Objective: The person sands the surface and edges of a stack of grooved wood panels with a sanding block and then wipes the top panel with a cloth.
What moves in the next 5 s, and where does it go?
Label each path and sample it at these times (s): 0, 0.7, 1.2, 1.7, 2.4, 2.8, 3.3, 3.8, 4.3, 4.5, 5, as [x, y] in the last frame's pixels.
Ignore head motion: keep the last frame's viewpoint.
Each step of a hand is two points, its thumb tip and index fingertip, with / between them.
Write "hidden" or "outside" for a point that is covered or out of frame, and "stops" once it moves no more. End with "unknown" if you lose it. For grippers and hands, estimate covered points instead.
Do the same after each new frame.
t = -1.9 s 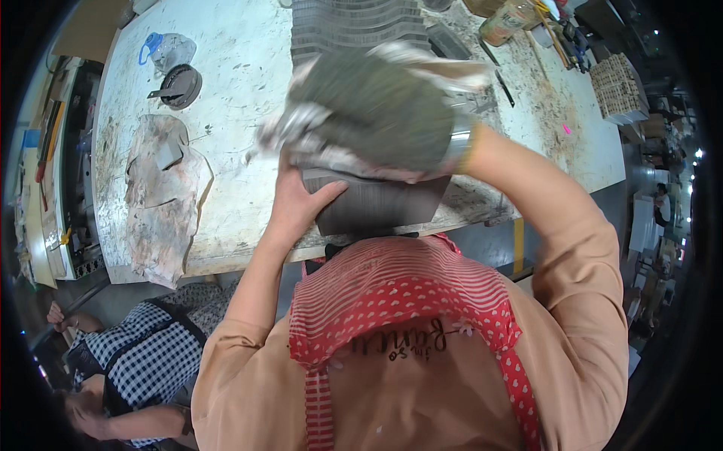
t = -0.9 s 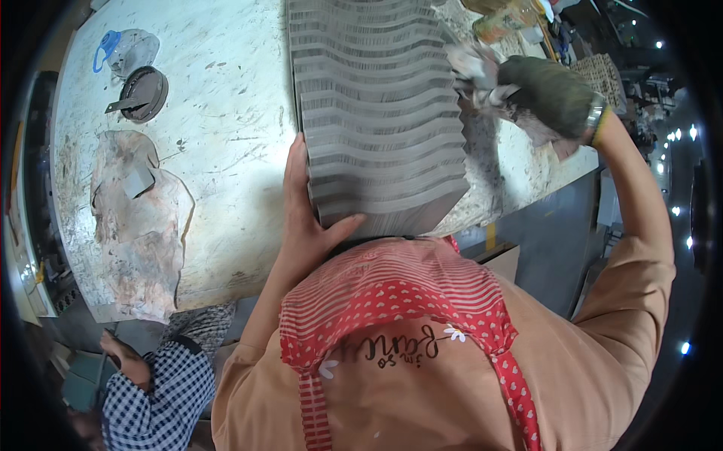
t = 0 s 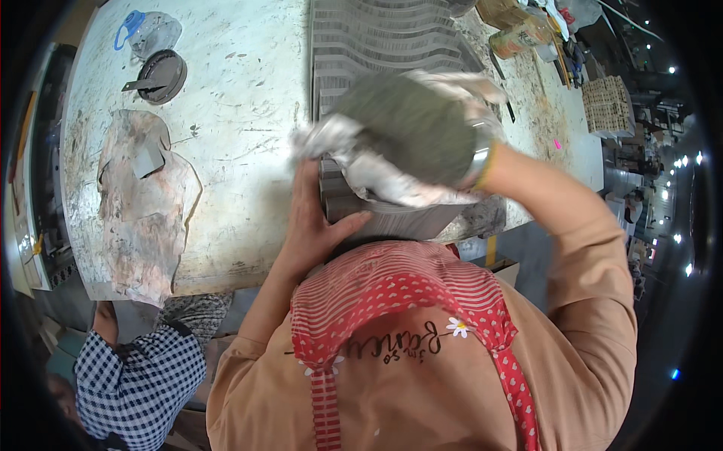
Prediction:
stained white wiping cloth: [373, 167] [365, 142] [476, 84] [472, 111] [410, 203] [409, 182] [409, 180] [308, 61] [282, 65] [337, 81] [329, 55]
left hand: [363, 222]/[319, 148] [354, 219]/[308, 148] [366, 219]/[323, 147] [364, 216]/[324, 145] [382, 164]/[366, 102] [429, 118]/[445, 104] [418, 133]/[436, 111] [298, 56]/[319, 32] [282, 57]/[308, 35] [333, 124]/[361, 114] [336, 97]/[356, 92]
right hand: [362, 146]/[348, 126] [395, 118]/[373, 85] [470, 31]/[453, 14] [506, 102]/[493, 86] [491, 150]/[480, 128] [450, 126]/[446, 119] [441, 109]/[449, 83] [439, 105]/[450, 76] [436, 113]/[444, 85] [438, 125]/[436, 104] [428, 137]/[429, 112]

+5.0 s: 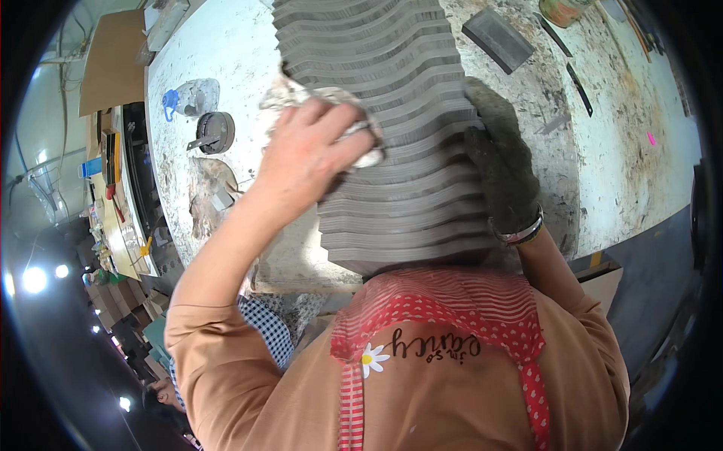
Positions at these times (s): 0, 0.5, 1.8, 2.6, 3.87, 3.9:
stained white wiping cloth: [316, 107] [332, 104] [399, 164] [473, 137] stops
small gray sanding pad: [221, 200] [221, 200] [221, 200] [223, 206] [390, 43] [385, 48]
left hand: [337, 145]/[354, 137] [404, 126]/[427, 105] [345, 109]/outside [213, 205]/[209, 198] [361, 55]/[386, 25] [356, 56]/[381, 27]
right hand: [468, 157]/[465, 126] [466, 145]/[461, 110] [462, 161]/[452, 90] [475, 139]/[461, 99] [468, 137]/[452, 103] [468, 137]/[451, 103]

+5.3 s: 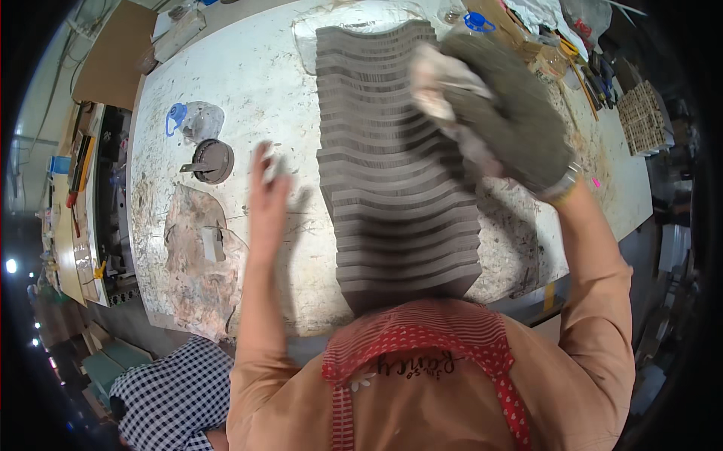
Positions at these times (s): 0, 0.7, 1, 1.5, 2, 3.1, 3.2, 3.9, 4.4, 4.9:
stained white wiping cloth: [446, 92] [346, 111] [394, 117] [334, 114] [431, 104] [454, 94] [388, 100] [429, 104] [402, 104] [415, 86]
left hand: [285, 180]/[262, 149] [354, 156]/[331, 121] [356, 175]/[324, 128] [365, 181]/[335, 135] [352, 170]/[329, 126] [339, 145]/[330, 112] stops
right hand: [446, 115]/[436, 88] [357, 145]/[350, 128] [392, 128]/[394, 114] [304, 135]/[296, 121] [437, 111]/[440, 100] [436, 87]/[427, 79] [397, 106]/[390, 93] [429, 121]/[421, 103] [401, 121]/[389, 109] [399, 113]/[402, 107]

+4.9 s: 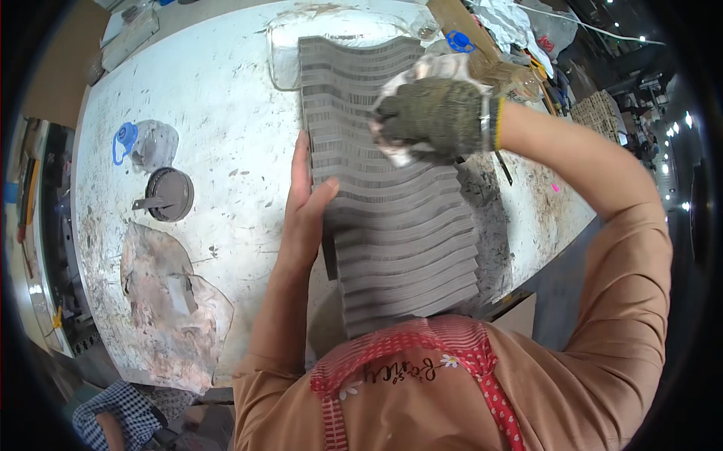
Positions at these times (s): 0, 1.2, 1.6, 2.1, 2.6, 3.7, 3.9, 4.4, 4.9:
stained white wiping cloth: [407, 110] [462, 102] [355, 124] [421, 89] [463, 59] [345, 85] [401, 84] [474, 78] [427, 82]
left hand: [333, 184]/[308, 138] [328, 172]/[296, 129] [334, 138]/[300, 95] [333, 135]/[299, 100] [333, 135]/[300, 95] [334, 135]/[301, 98] [334, 137]/[299, 96] [330, 134]/[299, 94] [333, 95]/[298, 73]
right hand: [390, 139]/[390, 132] [447, 89]/[427, 71] [346, 122]/[321, 104] [406, 80]/[401, 64] [405, 98]/[395, 91] [349, 92]/[338, 80] [387, 91]/[375, 79] [450, 58]/[447, 51] [389, 65]/[382, 58]

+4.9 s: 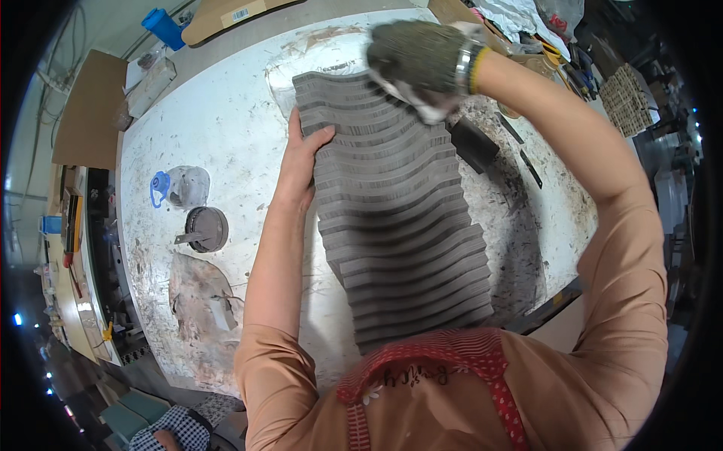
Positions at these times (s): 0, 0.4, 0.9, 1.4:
stained white wiping cloth: [424, 99] [449, 22] [363, 123] [443, 73]
right hand: [381, 90]/[375, 82] [412, 99]/[397, 93] [333, 108]/[320, 93] [389, 69]/[384, 62]

